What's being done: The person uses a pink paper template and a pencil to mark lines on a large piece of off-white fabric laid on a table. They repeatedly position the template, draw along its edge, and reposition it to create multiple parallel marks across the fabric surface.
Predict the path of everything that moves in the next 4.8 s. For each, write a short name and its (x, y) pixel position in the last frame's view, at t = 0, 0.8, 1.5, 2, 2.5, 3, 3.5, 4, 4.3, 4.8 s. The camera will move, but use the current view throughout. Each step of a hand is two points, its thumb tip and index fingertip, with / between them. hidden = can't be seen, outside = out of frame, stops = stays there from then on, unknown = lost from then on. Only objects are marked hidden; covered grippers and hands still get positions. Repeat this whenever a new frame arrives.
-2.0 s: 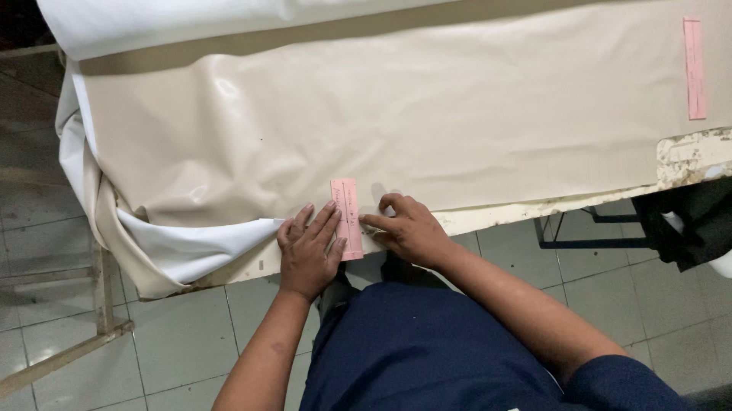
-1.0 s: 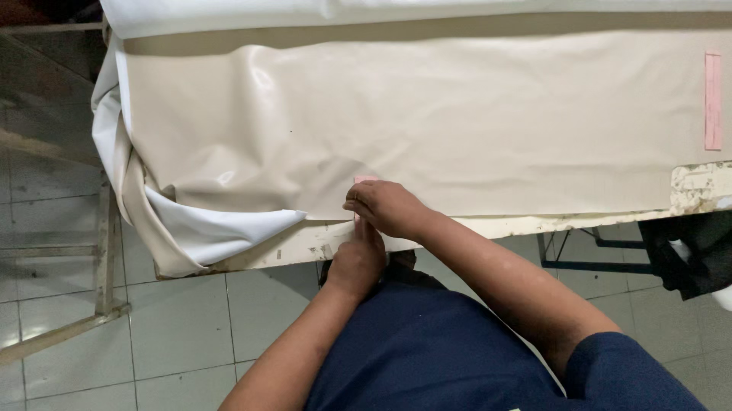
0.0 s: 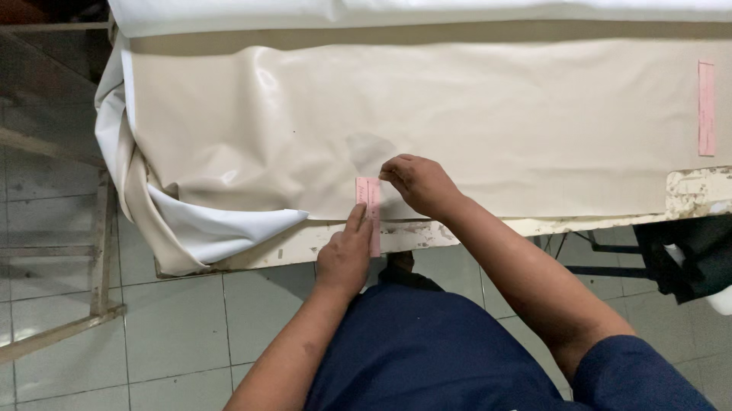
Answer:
short pink paper template: (368, 216) (369, 216) (371, 214) (374, 215) (375, 216) (375, 217) (373, 220) (361, 219) (357, 222) (342, 226)
left hand: (363, 243)/(369, 218) (363, 238)/(361, 230) (235, 237)/(211, 221) (155, 199)/(148, 198) (165, 331)/(145, 305) (202, 196)/(137, 197) (193, 144)/(139, 121) (327, 230)/(332, 200) (333, 239)/(336, 211) (333, 243)/(333, 211)
right hand: (383, 175)/(385, 172) (374, 231)/(369, 225) (377, 229)/(375, 192) (381, 229)/(381, 193) (381, 229)/(378, 190) (381, 231)/(375, 191) (381, 234)/(375, 194) (356, 242)/(348, 209) (359, 246)/(368, 207) (360, 253)/(357, 223)

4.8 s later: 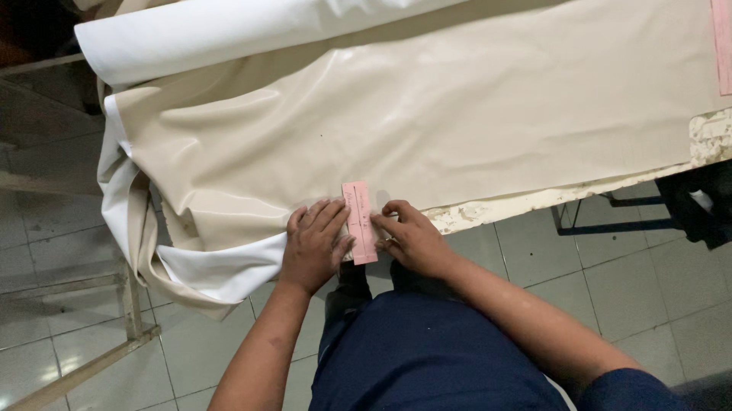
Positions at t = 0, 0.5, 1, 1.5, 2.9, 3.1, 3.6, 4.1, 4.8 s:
small pencil: hidden hidden (383, 218) (383, 218) (355, 205) (351, 204) (350, 170) (375, 170) hidden
left hand: (352, 241)/(348, 210) (355, 237)/(349, 206) (354, 236)/(348, 207) (354, 234)/(348, 206) (382, 242)/(363, 214) (382, 242)/(363, 215) (381, 243)/(372, 229) (368, 247)/(368, 214) (373, 242)/(367, 222)
right hand: (380, 246)/(373, 217) (382, 244)/(375, 217) (385, 245)/(377, 224) (384, 244)/(375, 222) (354, 209)/(355, 207) (349, 210)/(351, 205) (345, 175)/(346, 172) (374, 171)/(374, 169) (374, 230)/(370, 225)

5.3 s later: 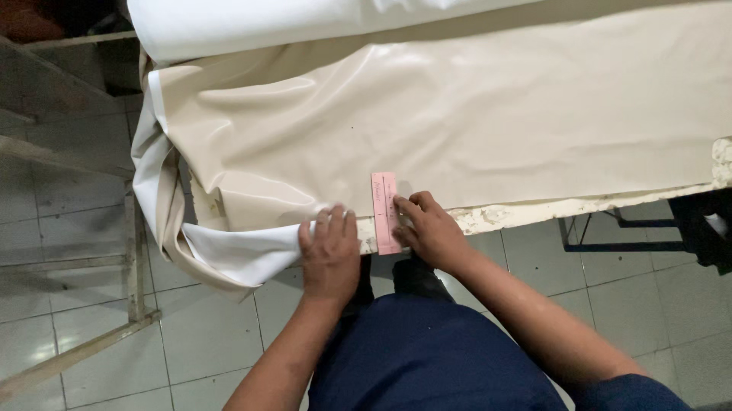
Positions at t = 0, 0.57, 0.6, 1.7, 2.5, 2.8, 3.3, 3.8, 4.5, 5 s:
short pink paper template: (385, 212) (374, 214) (374, 214) (362, 221) (362, 220) stops
small pencil: hidden hidden hidden (377, 219) hidden hidden hidden (377, 222) (358, 201) (352, 185)
left hand: (350, 239)/(353, 217) (349, 234)/(351, 220) (348, 233)/(352, 222) (354, 233)/(349, 210) (352, 231)/(349, 207) (353, 231)/(349, 206) (354, 230)/(351, 206) (360, 234)/(363, 215) (383, 241)/(362, 212) (380, 231)/(362, 201)
right hand: (397, 232)/(397, 200) (384, 234)/(386, 202) (384, 234)/(386, 201) (375, 263)/(369, 216) (372, 268)/(366, 226) (372, 266)/(368, 225) (373, 263)/(368, 224) (375, 264)/(368, 225) (355, 207)/(357, 204) (353, 188)/(354, 185)

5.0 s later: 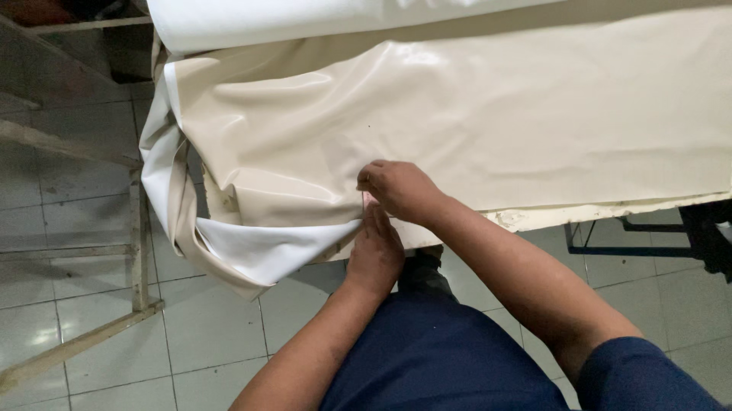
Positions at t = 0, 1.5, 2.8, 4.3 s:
short pink paper template: (375, 213) (375, 214) (357, 206) (364, 160)
small pencil: (364, 183) hidden (413, 224) (476, 219)
left hand: (390, 230)/(373, 199) (373, 229)/(364, 219) (370, 235)/(354, 197) (368, 167)/(360, 163)
right hand: (365, 187)/(365, 183) (382, 237)/(376, 231) (409, 226)/(420, 197) (473, 220)/(482, 189)

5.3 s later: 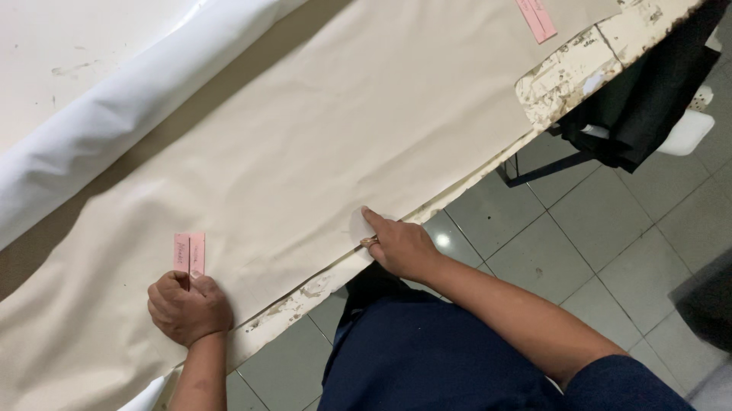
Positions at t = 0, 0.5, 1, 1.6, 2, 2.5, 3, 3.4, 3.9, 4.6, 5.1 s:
short pink paper template: (189, 274) (186, 275) (184, 278) (182, 278) (178, 276) (394, 115) (443, 79) (437, 85) (426, 103) (434, 107) (434, 107)
long pink paper template: (531, 9) (531, 9) (531, 9) (531, 9) (531, 9) (531, 9) (531, 9) (531, 9) (493, 8) outside outside
small pencil: (368, 241) (390, 224) (402, 222) (419, 212) (436, 194) (455, 190) (473, 177) (495, 140) hidden hidden hidden
left hand: (197, 277)/(184, 280) (190, 282)/(179, 288) (185, 290)/(175, 295) (178, 300)/(170, 299) (170, 308)/(164, 301) (361, 173)/(356, 157) (410, 147)/(409, 132) (411, 150)/(405, 135) (390, 161)/(379, 144) (489, 97)/(472, 62) (546, 49)/(532, 5)
right hand: (365, 243)/(366, 206) (393, 227)/(385, 198) (398, 223)/(400, 190) (412, 211)/(417, 180) (434, 196)/(432, 176) (457, 191)/(445, 168) (477, 183)/(464, 161) (495, 145)/(492, 127) (479, 95)/(484, 62) (555, 38)/(561, 36) (568, 44)/(556, 31)

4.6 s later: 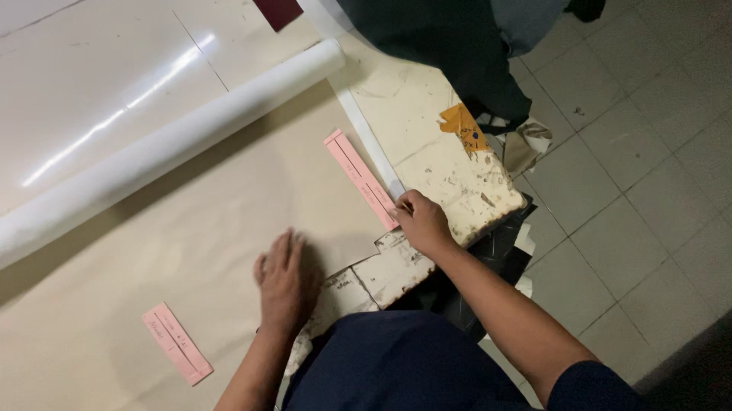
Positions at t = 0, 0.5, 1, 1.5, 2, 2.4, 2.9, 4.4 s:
small pencil: hidden hidden hidden (402, 218) (401, 220) (394, 189) (384, 148) (378, 120)
left hand: (316, 271)/(298, 239) (371, 230)/(355, 190) (373, 231)/(355, 190) (374, 231)/(356, 189) (373, 232)/(356, 189) (375, 234)/(365, 191) (377, 227)/(369, 191) (378, 222)/(371, 195)
right hand: (392, 211)/(401, 207) (403, 219)/(392, 206) (405, 218)/(391, 207) (395, 226)/(391, 207) (395, 225)/(389, 206) (403, 207)/(398, 197) (379, 135)/(384, 153) (370, 123)/(371, 124)

